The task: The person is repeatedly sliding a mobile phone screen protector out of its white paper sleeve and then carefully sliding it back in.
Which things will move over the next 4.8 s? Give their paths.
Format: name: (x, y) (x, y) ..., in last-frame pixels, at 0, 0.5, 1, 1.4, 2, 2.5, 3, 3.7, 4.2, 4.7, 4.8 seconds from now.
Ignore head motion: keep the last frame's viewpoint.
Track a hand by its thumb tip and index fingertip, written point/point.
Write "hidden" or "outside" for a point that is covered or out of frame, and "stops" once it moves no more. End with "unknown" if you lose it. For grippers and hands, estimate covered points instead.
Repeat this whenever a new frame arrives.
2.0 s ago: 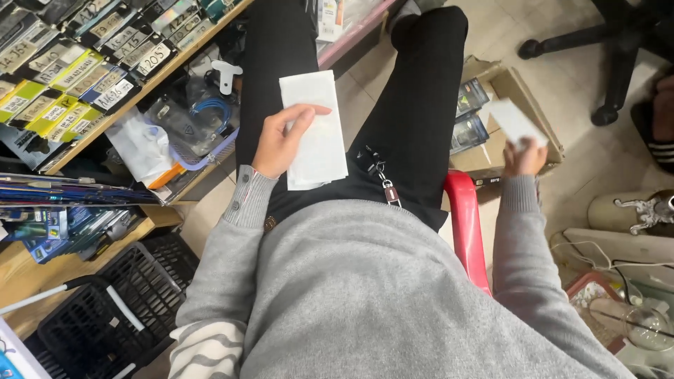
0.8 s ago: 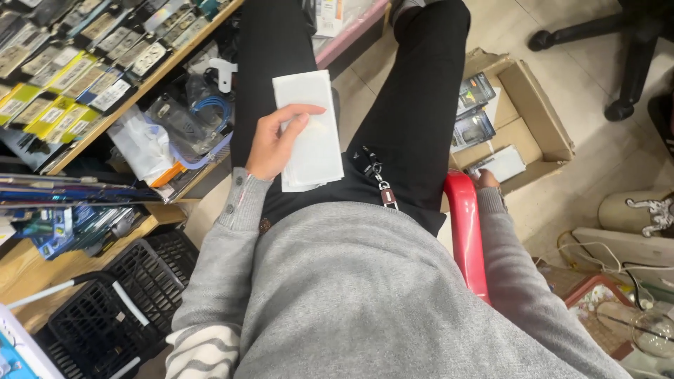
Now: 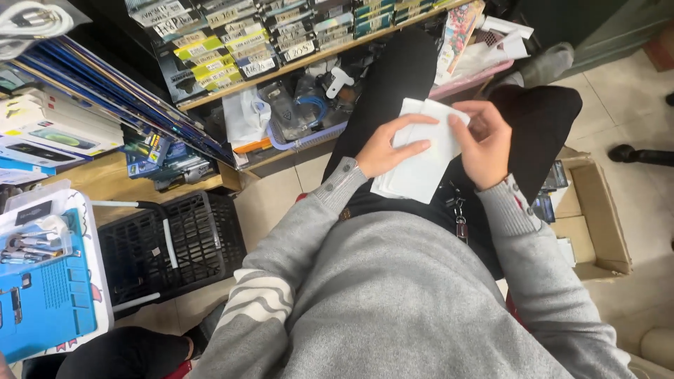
stack of white paper sleeves: (400, 158) (399, 168) (400, 173) (400, 175) (399, 173) (404, 170) stops
white paper sleeve: (427, 151) (429, 147) (430, 151) (433, 148) (435, 140) (423, 157) (417, 150) (419, 156) stops
black and gold screen protector: hidden hidden hidden (476, 106) (532, 94) (463, 107) (457, 94) (460, 105) (465, 100) (463, 109) (465, 108)
left hand: (430, 142)/(435, 118) (437, 154)/(438, 138) (437, 159)/(434, 150) (433, 155)/(429, 157) (433, 141)/(421, 158) (428, 141)/(406, 159) (425, 129)/(415, 149) (427, 138)/(418, 155) (424, 136)/(416, 153) (429, 142)/(417, 158) (429, 140)/(417, 157)
right hand: (451, 114)/(456, 104) (475, 103)/(467, 106) (460, 111)/(456, 117) (500, 99)/(492, 99) (569, 87)/(554, 91) (486, 103)/(498, 82) (450, 128)/(447, 90) (509, 103)/(507, 70) (439, 140)/(422, 120) (504, 104)/(504, 70) (485, 110)/(483, 77)

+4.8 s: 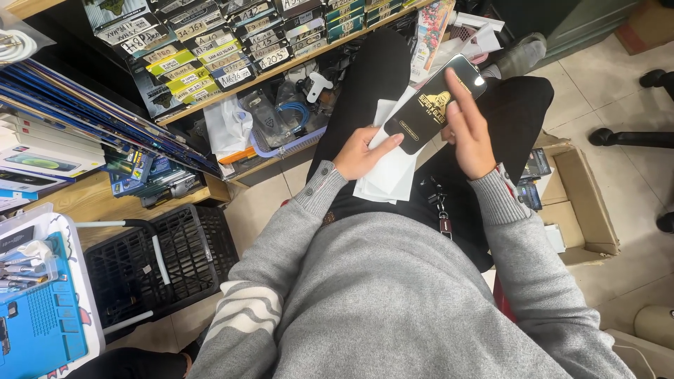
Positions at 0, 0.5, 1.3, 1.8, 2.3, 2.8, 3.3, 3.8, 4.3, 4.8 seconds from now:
black and gold screen protector: (434, 104) (435, 102) (429, 93) (435, 108) (434, 100) (436, 109) (428, 90) (429, 100) (418, 82) (432, 100)
left hand: (403, 139)/(393, 156) (404, 137)/(395, 154) (400, 131)/(391, 151) (405, 142)/(392, 160) (401, 136)/(387, 156) (409, 141)/(391, 162) (396, 129)/(385, 150) (398, 134)/(387, 152) (391, 123)/(384, 144) (402, 132)/(391, 152)
right hand: (453, 105)/(448, 74) (451, 111)/(431, 90) (406, 145)/(392, 120) (472, 95)/(482, 59) (412, 140)/(398, 121) (455, 102)/(463, 68) (413, 138)/(396, 118) (457, 103)/(469, 64) (409, 144)/(395, 119) (461, 102)/(464, 69)

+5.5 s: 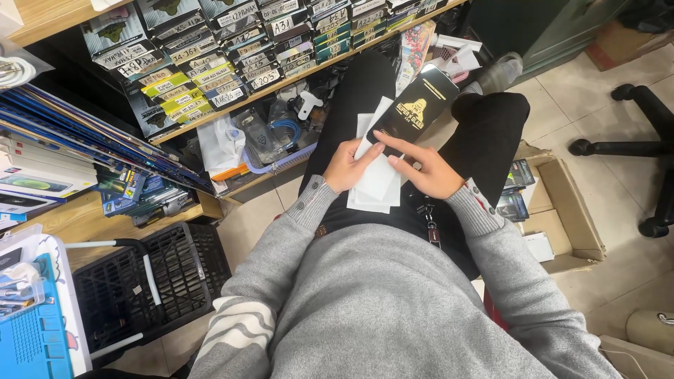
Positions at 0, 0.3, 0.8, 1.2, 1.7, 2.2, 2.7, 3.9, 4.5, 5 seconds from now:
stack of white paper sleeves: (372, 185) (372, 186) (373, 187) (372, 185) (372, 186) (371, 184) (372, 186) (370, 154) stops
black and gold screen protector: (413, 111) (417, 120) (418, 121) (419, 118) (416, 122) (408, 107) (415, 117) (406, 130) (444, 99) (429, 107)
left hand: (385, 145)/(376, 164) (389, 150)/(378, 168) (389, 152)/(379, 169) (385, 151)/(378, 168) (388, 153)/(380, 170) (381, 143)/(374, 161) (387, 148)/(380, 166) (371, 139)/(378, 156) (388, 146)/(392, 159) (391, 145)/(394, 152)
right hand: (392, 159)/(379, 135) (427, 124)/(418, 99) (412, 133)/(408, 101) (398, 159)/(382, 140) (442, 117)/(451, 81) (394, 160)/(380, 137) (441, 121)/(442, 90) (418, 132)/(418, 136) (441, 117)/(457, 92) (431, 125)/(435, 105)

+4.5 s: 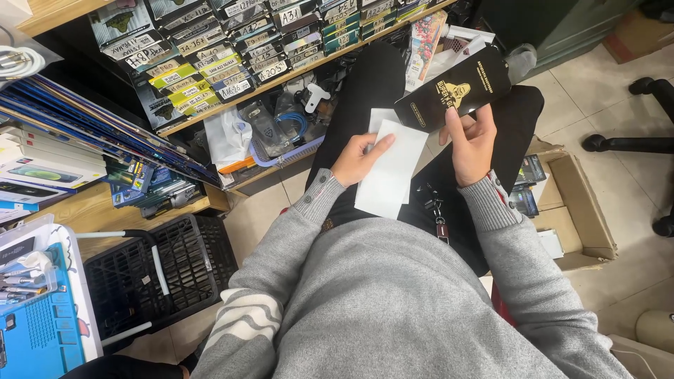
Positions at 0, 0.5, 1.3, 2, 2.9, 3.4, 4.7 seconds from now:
stack of white paper sleeves: (379, 145) (378, 146) (378, 146) (376, 145) (376, 157) (388, 151) (405, 149)
white paper sleeve: (391, 168) (391, 170) (389, 171) (387, 170) (409, 162) (499, 123) (544, 245)
black and gold screen protector: (454, 92) (439, 100) (431, 107) (413, 114) hidden hidden hidden
left hand: (396, 140)/(399, 153) (399, 139)/(402, 146) (400, 139)/(405, 145) (397, 139)/(403, 143) (398, 145)/(403, 133) (391, 132)/(404, 131) (407, 133)/(418, 134)
right hand: (451, 110)/(468, 85) (440, 119)/(444, 98) (433, 127)/(432, 112) (418, 136)/(434, 92) (422, 129)/(428, 114) (493, 143)/(498, 129) (538, 253)/(549, 261)

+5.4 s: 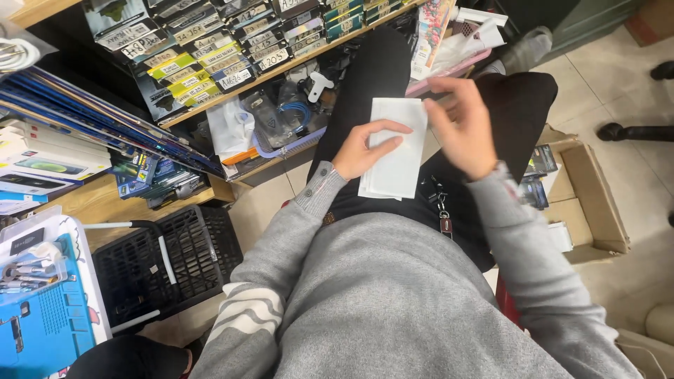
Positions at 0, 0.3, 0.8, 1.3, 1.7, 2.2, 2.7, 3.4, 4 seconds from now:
stack of white paper sleeves: (393, 149) (383, 152) (385, 163) (383, 167) stops
white paper sleeve: hidden (408, 151) (406, 141) (406, 148) (406, 147) (406, 141) (397, 158) (392, 151) (394, 158)
black and gold screen protector: hidden hidden hidden hidden (448, 91) (496, 83) (433, 109) (420, 92) (431, 107)
left hand: (401, 137)/(412, 127) (400, 134)/(409, 120) (410, 147)/(408, 126) (410, 156)/(408, 149) (410, 151)/(406, 152) (400, 141)/(392, 158) (398, 139)/(388, 160) (387, 125)/(387, 146) (392, 134)/(389, 152)
right hand: (430, 103)/(435, 83) (427, 114)/(431, 97) (433, 109)/(434, 105) (442, 104)/(435, 106) (446, 99)/(443, 109) (519, 71)/(508, 89) (446, 100)/(455, 85) (408, 141)/(396, 108) (464, 98)/(455, 66)

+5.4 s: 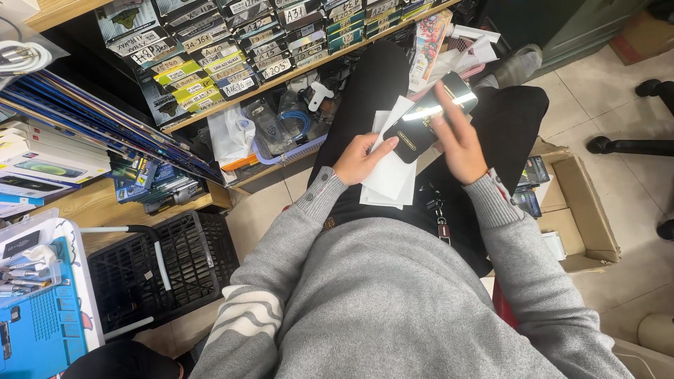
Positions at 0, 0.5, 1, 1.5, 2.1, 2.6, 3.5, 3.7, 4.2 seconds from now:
black and gold screen protector: (430, 117) (429, 112) (429, 117) (424, 103) (430, 116) (424, 104) (429, 116) (429, 115) (429, 109)
right hand: (438, 118)/(438, 85) (409, 142)/(393, 121) (458, 107)/(467, 73) (402, 150)/(392, 120) (456, 109)/(452, 78) (424, 132)/(411, 104) (461, 109)/(458, 78) (454, 109)/(449, 76) (417, 136)/(399, 122)

